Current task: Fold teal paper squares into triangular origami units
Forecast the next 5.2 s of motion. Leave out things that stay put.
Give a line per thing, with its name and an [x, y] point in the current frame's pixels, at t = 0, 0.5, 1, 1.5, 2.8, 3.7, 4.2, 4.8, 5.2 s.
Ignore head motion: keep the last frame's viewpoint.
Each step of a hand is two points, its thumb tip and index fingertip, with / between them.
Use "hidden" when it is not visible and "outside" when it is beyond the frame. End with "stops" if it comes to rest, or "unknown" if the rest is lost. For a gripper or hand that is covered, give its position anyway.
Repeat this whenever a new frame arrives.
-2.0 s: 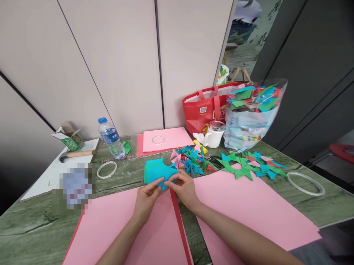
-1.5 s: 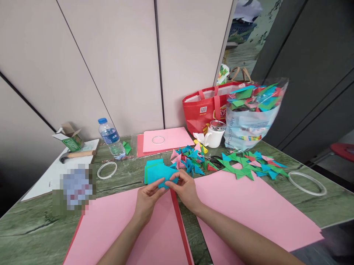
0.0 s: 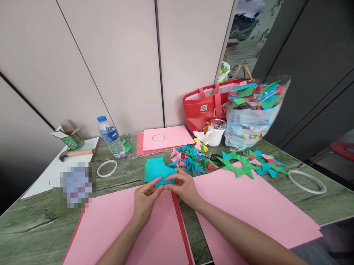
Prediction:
right hand: [165, 186]/[165, 181] [166, 184]/[166, 179] [170, 183]/[171, 174] [169, 182]/[168, 178] [166, 183]/[169, 180] stops

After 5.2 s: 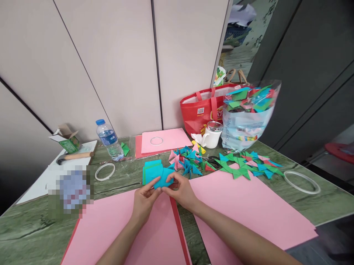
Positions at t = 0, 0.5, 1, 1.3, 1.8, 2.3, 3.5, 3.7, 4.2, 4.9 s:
teal paper folded into a triangular unit: [164, 177] [164, 179] [163, 190] [159, 183] [159, 186] [159, 179] stops
left hand: [163, 188]/[159, 176] [161, 189]/[159, 176] [160, 191]/[160, 179] [153, 183]/[148, 167] [155, 186]/[157, 176] [158, 187]/[158, 175] [162, 189]/[157, 175] [162, 189]/[157, 175] [163, 188]/[157, 174] [159, 188]/[153, 173]
right hand: [164, 188]/[167, 184] [168, 186]/[169, 173] [169, 183]/[166, 182] [167, 185]/[163, 182] [164, 196]/[163, 188] [164, 184]/[167, 187] [164, 184]/[166, 184] [164, 184]/[166, 183] [163, 188]/[165, 182] [168, 187]/[164, 182]

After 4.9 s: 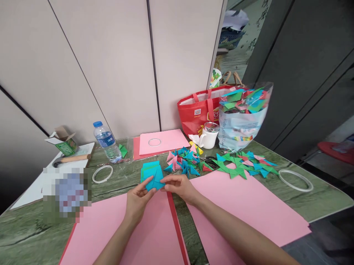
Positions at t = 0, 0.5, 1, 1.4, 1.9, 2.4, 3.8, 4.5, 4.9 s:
teal paper folded into a triangular unit: [156, 181] [158, 184] [161, 186] [163, 189] [160, 184] [163, 181] [159, 179] [159, 181] [160, 183]
left hand: [157, 189]/[152, 175] [160, 191]/[157, 179] [157, 186]/[157, 197] [158, 187]/[160, 195] [156, 185]/[158, 182] [159, 191]/[160, 185] [159, 188]/[155, 186] [159, 188]/[150, 180] [159, 190]/[153, 181]
right hand: [166, 188]/[162, 183] [165, 186]/[162, 184] [167, 181]/[167, 181] [166, 182]/[164, 181] [166, 181]/[165, 181] [165, 186]/[164, 185] [162, 187]/[165, 186] [161, 190]/[165, 184] [160, 192]/[163, 188]

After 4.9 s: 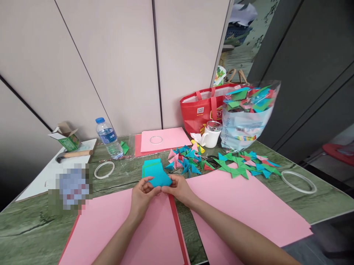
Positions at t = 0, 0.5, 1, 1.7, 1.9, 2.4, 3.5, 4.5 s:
left hand: [160, 186]/[153, 178] [161, 185]/[158, 183] [160, 185]/[160, 186] [159, 185]/[153, 175] [158, 185]/[151, 180] [160, 187]/[157, 182] [161, 185]/[159, 183] [162, 188]/[163, 189]
right hand: [161, 189]/[163, 185] [162, 191]/[165, 186] [162, 187]/[164, 184] [165, 183]/[167, 178] [166, 182]/[168, 180] [162, 191]/[161, 180] [165, 183]/[165, 181] [162, 189]/[160, 180]

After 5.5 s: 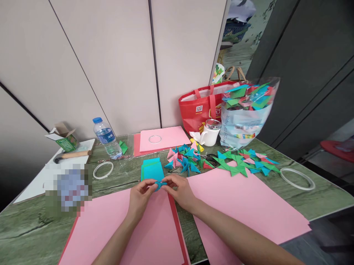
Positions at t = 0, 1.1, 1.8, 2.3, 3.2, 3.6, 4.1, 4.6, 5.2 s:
teal paper square: [153, 172] [153, 172] [153, 172] [153, 172] [154, 175] [155, 177] [161, 178] [158, 178] [160, 181]
left hand: [158, 184]/[157, 183] [163, 186]/[165, 187] [166, 191]/[165, 201] [163, 187]/[159, 200] [151, 184]/[148, 168] [153, 186]/[152, 171] [153, 186]/[158, 183] [151, 184]/[149, 167] [159, 187]/[156, 178]
right hand: [162, 187]/[161, 183] [164, 183]/[166, 183] [162, 185]/[166, 190] [163, 187]/[165, 192] [167, 178]/[165, 178] [165, 186]/[164, 179] [166, 187]/[162, 175] [164, 185]/[163, 182] [166, 183]/[165, 174]

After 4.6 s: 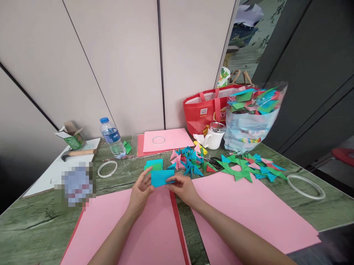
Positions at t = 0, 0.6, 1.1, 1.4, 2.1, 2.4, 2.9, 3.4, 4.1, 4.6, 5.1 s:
teal paper square: [163, 178] [165, 182] [165, 184] [165, 186] [166, 187] [165, 187] [166, 186] [165, 185] [167, 190] stops
left hand: [155, 184]/[152, 167] [162, 188]/[159, 178] [161, 186]/[160, 180] [162, 187]/[161, 182] [161, 185]/[160, 181] [160, 185]/[160, 180] [160, 185]/[160, 181] [159, 185]/[160, 181] [162, 187]/[164, 183] [169, 193]/[166, 190] [167, 193]/[167, 193]
right hand: [167, 186]/[166, 183] [169, 185]/[168, 175] [168, 185]/[167, 179] [168, 185]/[165, 182] [168, 185]/[165, 181] [168, 185]/[165, 181] [167, 184]/[168, 180] [169, 180]/[170, 180] [167, 185]/[164, 186] [167, 185]/[166, 187] [168, 183]/[168, 186]

